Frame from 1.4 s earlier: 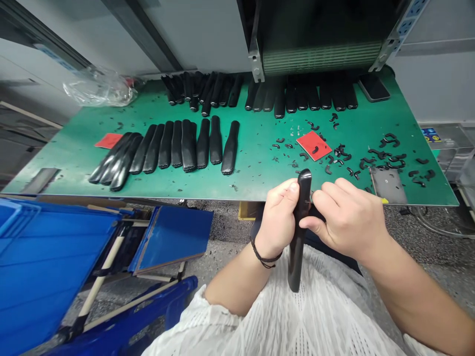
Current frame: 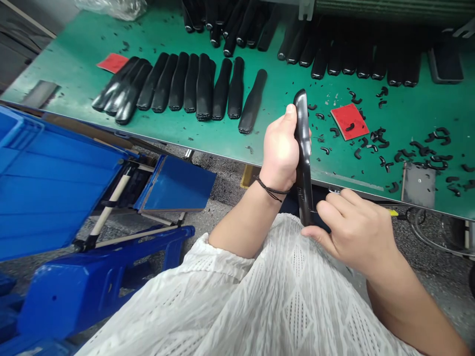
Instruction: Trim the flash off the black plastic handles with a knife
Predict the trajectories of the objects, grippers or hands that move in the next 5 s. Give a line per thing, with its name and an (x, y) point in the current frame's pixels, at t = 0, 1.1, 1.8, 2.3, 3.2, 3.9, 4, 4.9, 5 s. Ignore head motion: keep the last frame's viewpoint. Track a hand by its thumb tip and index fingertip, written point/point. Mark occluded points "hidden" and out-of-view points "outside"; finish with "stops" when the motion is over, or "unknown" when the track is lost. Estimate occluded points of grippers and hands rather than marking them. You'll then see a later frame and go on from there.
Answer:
yellow-handled trimming knife: (355, 212) hidden outside outside (401, 178) (364, 236) (358, 234) (407, 193) (416, 186)
black plastic handle: (304, 158) (255, 128) (239, 108) (240, 97) stops
black plastic handle: hidden hidden hidden outside (359, 178) (315, 160) (310, 157) (316, 182) (322, 191)
left hand: (287, 84)/(306, 121) (243, 76)/(246, 94) (253, 72)/(243, 68) (292, 47)/(298, 13) (381, 147)/(391, 153) (299, 124)/(324, 119) (295, 122)/(318, 115) (326, 152)/(338, 157) (336, 163)/(349, 165)
right hand: (303, 226)/(329, 223) (368, 173)/(378, 152) outside outside (375, 164)/(365, 173) (338, 225)/(331, 221) (335, 221)/(327, 220) (374, 170)/(369, 160) (358, 176)/(374, 160)

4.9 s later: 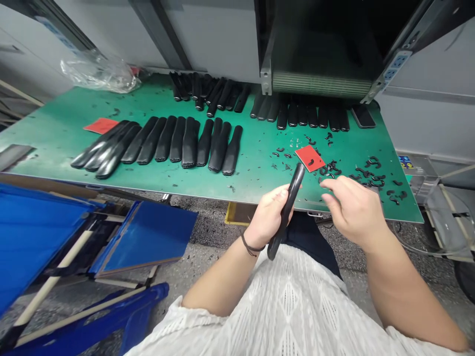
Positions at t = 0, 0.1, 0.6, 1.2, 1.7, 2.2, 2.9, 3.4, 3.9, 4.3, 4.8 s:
yellow-handled trimming knife: (344, 210) (347, 204) (360, 180) (335, 211) (327, 219) (316, 232) (318, 199) (300, 227) (318, 226) (327, 222) (338, 217)
black plastic handle: (286, 211) (292, 217) (299, 224) (297, 215) (292, 206) (282, 191) (264, 187) (262, 186) (280, 211) (282, 215) (284, 216)
left hand: (289, 187)/(301, 188) (296, 195)/(309, 194) (300, 204)/(317, 201) (298, 192)/(312, 193) (290, 182)/(304, 180) (274, 168)/(290, 170) (251, 166)/(264, 165) (247, 166)/(259, 163) (290, 203)/(287, 222) (297, 209)/(288, 224) (296, 202)/(287, 224)
right hand: (325, 196)/(322, 188) (313, 202)/(323, 188) (310, 201)/(340, 193) (294, 218)/(315, 215) (285, 231)/(308, 228) (276, 250)/(299, 243) (306, 210)/(309, 199) (282, 231)/(283, 217) (308, 233)/(303, 225) (291, 263)/(305, 232) (290, 248)/(310, 230)

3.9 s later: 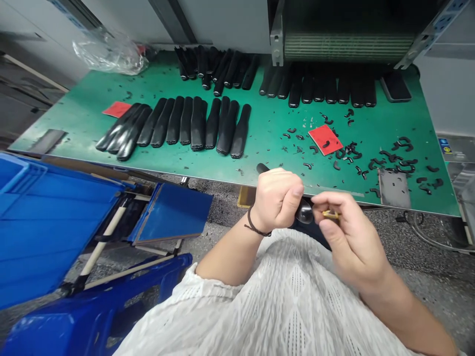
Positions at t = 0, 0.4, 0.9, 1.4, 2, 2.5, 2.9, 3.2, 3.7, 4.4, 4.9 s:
yellow-handled trimming knife: (331, 215) (342, 211) (357, 206) (363, 198) (367, 202) (358, 201) (343, 209) (337, 213) (331, 222) (333, 196) (334, 216)
black plastic handle: (288, 196) (290, 201) (293, 201) (303, 222) (307, 222) (307, 217) (303, 209) (298, 200) (283, 188) (269, 177) (285, 180)
left hand: (300, 187)/(296, 208) (307, 194)/(296, 210) (307, 186)/(295, 211) (313, 201)/(313, 212) (314, 199)/(319, 214) (311, 180)/(311, 202) (301, 166)/(305, 189) (293, 157)/(297, 177) unknown
right hand: (319, 221)/(314, 212) (299, 252)/(315, 220) (298, 236)/(322, 218) (332, 207)/(341, 200) (320, 200)/(347, 205) (306, 212)/(330, 209) (294, 224)/(316, 217) (292, 224)/(311, 222) (284, 238)/(308, 232) (312, 205)/(321, 180) (307, 218)/(311, 206)

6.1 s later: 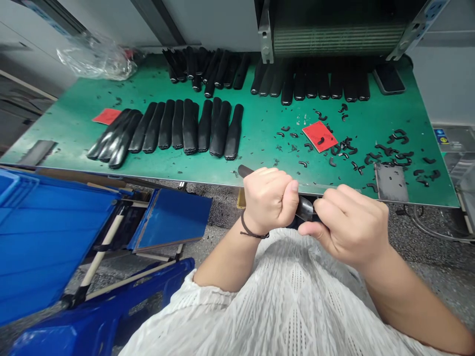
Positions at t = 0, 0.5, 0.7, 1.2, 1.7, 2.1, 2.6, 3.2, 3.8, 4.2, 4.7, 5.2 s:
yellow-handled trimming knife: (345, 210) (346, 202) (346, 197) (361, 195) (351, 193) (363, 199) (370, 193) (338, 183) (349, 196) (349, 197) (360, 183) (326, 179)
black plastic handle: (278, 192) (283, 200) (285, 202) (287, 205) (292, 223) (296, 228) (303, 228) (292, 214) (289, 213) (294, 215) (296, 217) (296, 206)
left hand: (298, 183)/(283, 204) (299, 175)/(279, 201) (299, 175)/(282, 202) (304, 174)/(287, 201) (312, 195)/(312, 209) (318, 203)/(313, 219) (315, 192)/(315, 211) (311, 208)/(304, 212) (311, 210)/(298, 215) (315, 215)/(303, 219) (316, 208)/(307, 217) (313, 215)/(310, 213)
right hand: (297, 229)/(326, 225) (313, 217)/(323, 212) (303, 220)/(324, 203) (299, 211)/(331, 209) (327, 199)/(333, 193) (322, 208)/(339, 201) (315, 205)/(341, 208) (316, 199)/(332, 201) (328, 223)/(330, 202) (318, 220)/(337, 211) (316, 213)/(343, 213) (308, 185)/(326, 199)

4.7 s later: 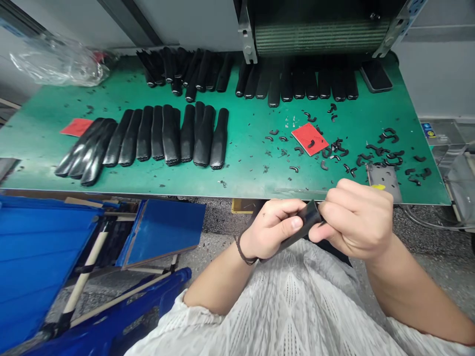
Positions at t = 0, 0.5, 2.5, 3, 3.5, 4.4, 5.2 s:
yellow-handled trimming knife: (353, 196) (317, 192) hidden (337, 218) (324, 239) (334, 261) (309, 219)
black plastic handle: (286, 235) (286, 223) hidden hidden hidden hidden hidden
black plastic handle: hidden hidden (334, 155) (299, 234) (274, 186) (257, 185) (253, 211)
left hand: (306, 226)/(299, 232) (304, 234)/(302, 228) (340, 147)/(340, 157) (302, 184)/(312, 201) (251, 151)/(269, 142) (223, 160)/(236, 145) (249, 235)/(249, 180)
right hand: (306, 233)/(336, 227) (297, 201)/(318, 212) unknown

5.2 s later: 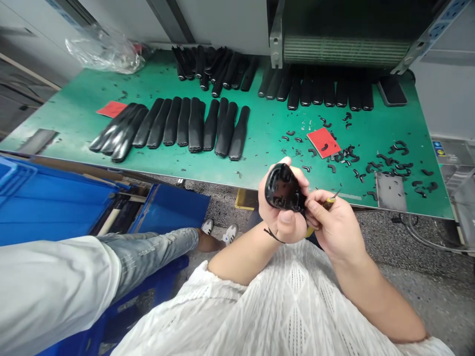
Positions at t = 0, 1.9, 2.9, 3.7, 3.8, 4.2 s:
yellow-handled trimming knife: (321, 212) (378, 171) (331, 212) (331, 222) (328, 222) (317, 220)
black plastic handle: (284, 190) hidden (296, 187) (278, 179) (274, 177) (281, 175)
right hand: (306, 200)/(307, 208) (328, 192)/(357, 192) (288, 229)/(312, 222) (289, 234)/(304, 233) (301, 222)/(305, 218) (294, 221)/(300, 219)

